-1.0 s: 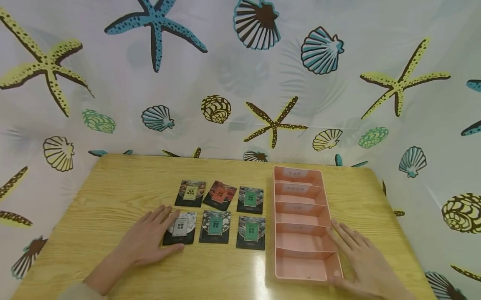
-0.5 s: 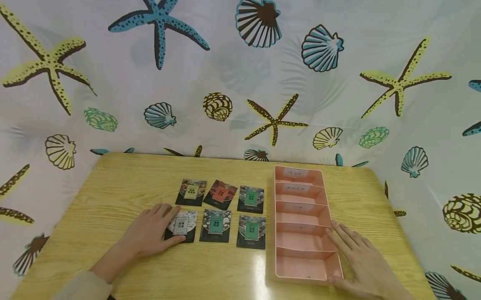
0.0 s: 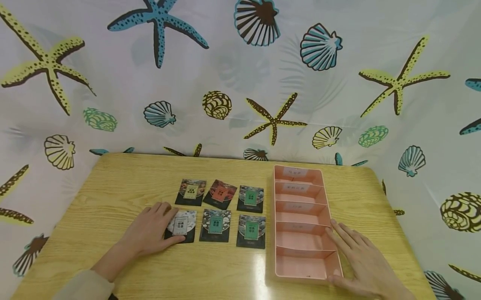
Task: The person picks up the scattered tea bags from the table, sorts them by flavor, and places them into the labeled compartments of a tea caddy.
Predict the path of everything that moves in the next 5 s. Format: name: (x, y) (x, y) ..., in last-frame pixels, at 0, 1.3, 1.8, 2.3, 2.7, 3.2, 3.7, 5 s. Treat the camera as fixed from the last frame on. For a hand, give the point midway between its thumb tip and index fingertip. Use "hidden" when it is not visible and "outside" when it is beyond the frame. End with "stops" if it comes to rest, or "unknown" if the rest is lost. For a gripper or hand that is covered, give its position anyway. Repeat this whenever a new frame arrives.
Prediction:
white and black tea bag: (181, 226) (184, 226) (200, 215) (229, 210) (248, 206) (276, 201) (293, 208) (288, 213)
left hand: (176, 215) (172, 211) (187, 204) (214, 199) (229, 196) (254, 191) (270, 195) (253, 195)

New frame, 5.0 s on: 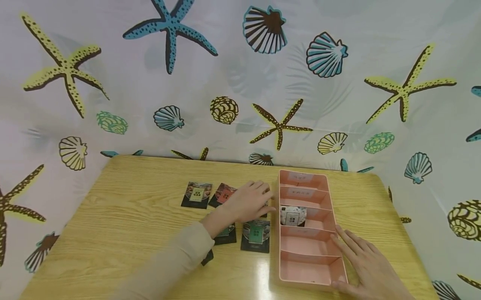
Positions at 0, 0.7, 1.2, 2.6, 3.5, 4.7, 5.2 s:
red and black tea bag: (223, 196) (223, 196) (230, 198) (223, 195) (225, 197) (262, 207) (284, 224)
left hand: (258, 198) (227, 192) (225, 190) (221, 187) (221, 182) (256, 191) (275, 205)

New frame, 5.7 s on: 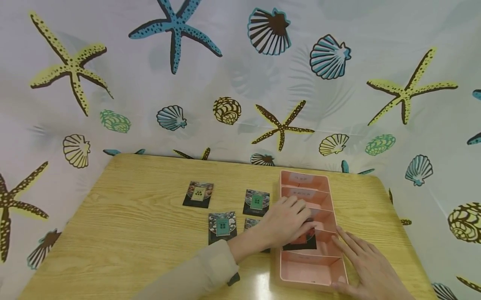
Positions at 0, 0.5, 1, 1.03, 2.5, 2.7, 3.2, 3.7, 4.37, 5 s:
left hand: (290, 214) (295, 215) (292, 211) (292, 212) (258, 199) (249, 196) (246, 195) (247, 196) (243, 192) (240, 191)

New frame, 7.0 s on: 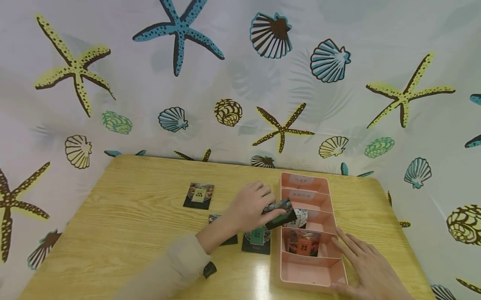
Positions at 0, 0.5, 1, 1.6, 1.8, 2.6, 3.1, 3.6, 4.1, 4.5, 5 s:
green and black tea bag: (279, 213) (297, 238) (301, 258) (299, 273) (297, 270) stops
left hand: (262, 204) (279, 226) (286, 242) (286, 254) (285, 250) (259, 223) (252, 225) (248, 225) (247, 225) (247, 224) (246, 220)

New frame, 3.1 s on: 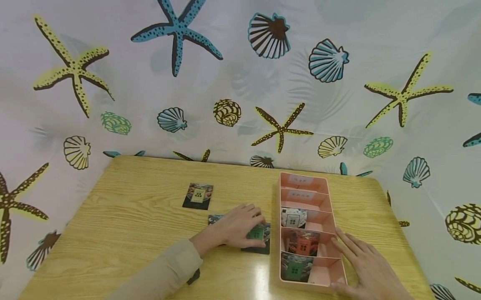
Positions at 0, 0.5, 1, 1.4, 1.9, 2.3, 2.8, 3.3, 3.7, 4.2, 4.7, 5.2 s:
green and black tea bag: (256, 237) (257, 236) (257, 236) (258, 236) (256, 233) (255, 231) (255, 229) (259, 226) (264, 220) (272, 224) (291, 244) (304, 258)
left hand: (251, 225) (247, 225) (247, 225) (247, 224) (245, 220) (244, 218) (244, 217) (248, 213) (250, 209) (257, 213) (275, 228) (289, 239)

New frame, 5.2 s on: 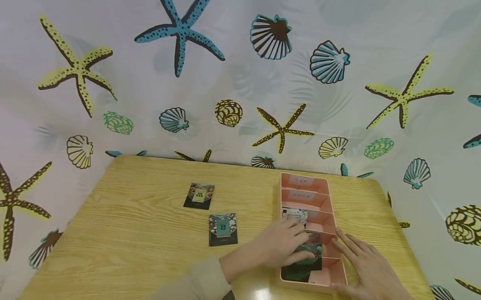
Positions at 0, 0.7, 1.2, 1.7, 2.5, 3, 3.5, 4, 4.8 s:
green and black tea bag: (304, 257) (298, 269) stops
teal and black tea bag: (223, 229) (223, 229) (223, 229) (223, 229) (224, 228) (226, 229) (227, 230) (228, 230) (237, 224)
left hand: (290, 239) (285, 248) (267, 234) (242, 225) (219, 215) (218, 215) (218, 215) (219, 212) (227, 204)

